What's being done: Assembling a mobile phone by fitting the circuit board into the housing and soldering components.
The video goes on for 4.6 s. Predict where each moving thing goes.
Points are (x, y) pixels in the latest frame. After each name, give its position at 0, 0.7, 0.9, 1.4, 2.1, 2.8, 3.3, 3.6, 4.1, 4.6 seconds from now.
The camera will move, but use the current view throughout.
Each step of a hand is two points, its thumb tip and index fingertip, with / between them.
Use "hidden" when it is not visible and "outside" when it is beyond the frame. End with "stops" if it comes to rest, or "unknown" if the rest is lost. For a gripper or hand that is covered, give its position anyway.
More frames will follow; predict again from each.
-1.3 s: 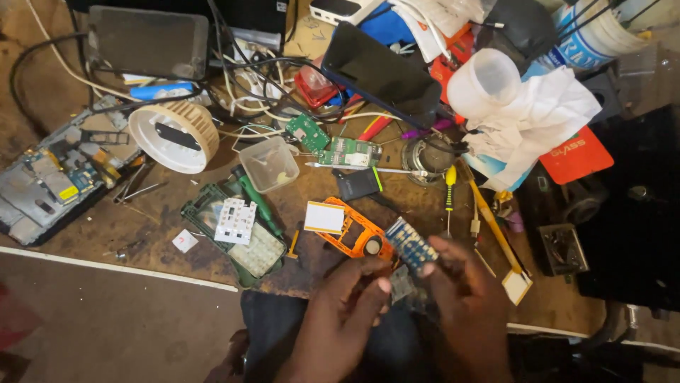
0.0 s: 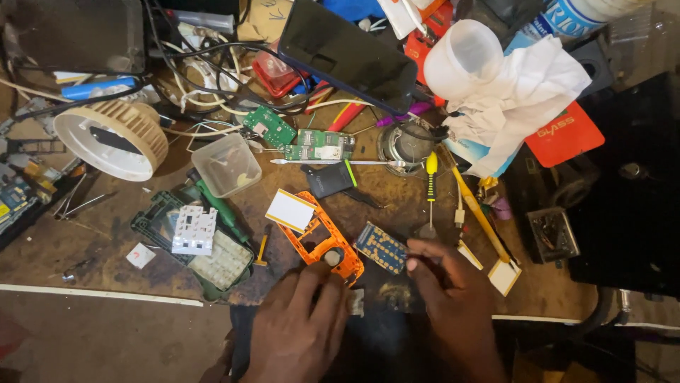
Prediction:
blue keypad circuit board: (381, 249) (366, 236) (366, 236) (366, 239) (362, 240) (366, 234) (366, 235) (367, 235) (369, 236) (366, 245)
orange phone housing: (319, 238) (309, 224) (309, 225) (309, 223) (307, 224) (308, 224) (309, 225) (310, 226) (311, 228) (309, 232)
left hand: (347, 289)/(339, 278) (334, 284)/(329, 264) (341, 285)/(336, 263) (341, 282)/(338, 266) (343, 277)/(330, 272) (363, 292)/(356, 251) (365, 295)/(356, 250) (364, 295)/(356, 251) (365, 296)/(357, 253) (329, 314)/(335, 280)
right hand: (412, 263)/(411, 244) (387, 299)/(389, 286) (384, 271)/(396, 248) (370, 264)/(387, 241) (366, 267)/(387, 239) (401, 244)/(391, 227) (407, 243)/(387, 228) (395, 236)/(387, 227) (402, 231)/(390, 225) (448, 281)/(437, 263)

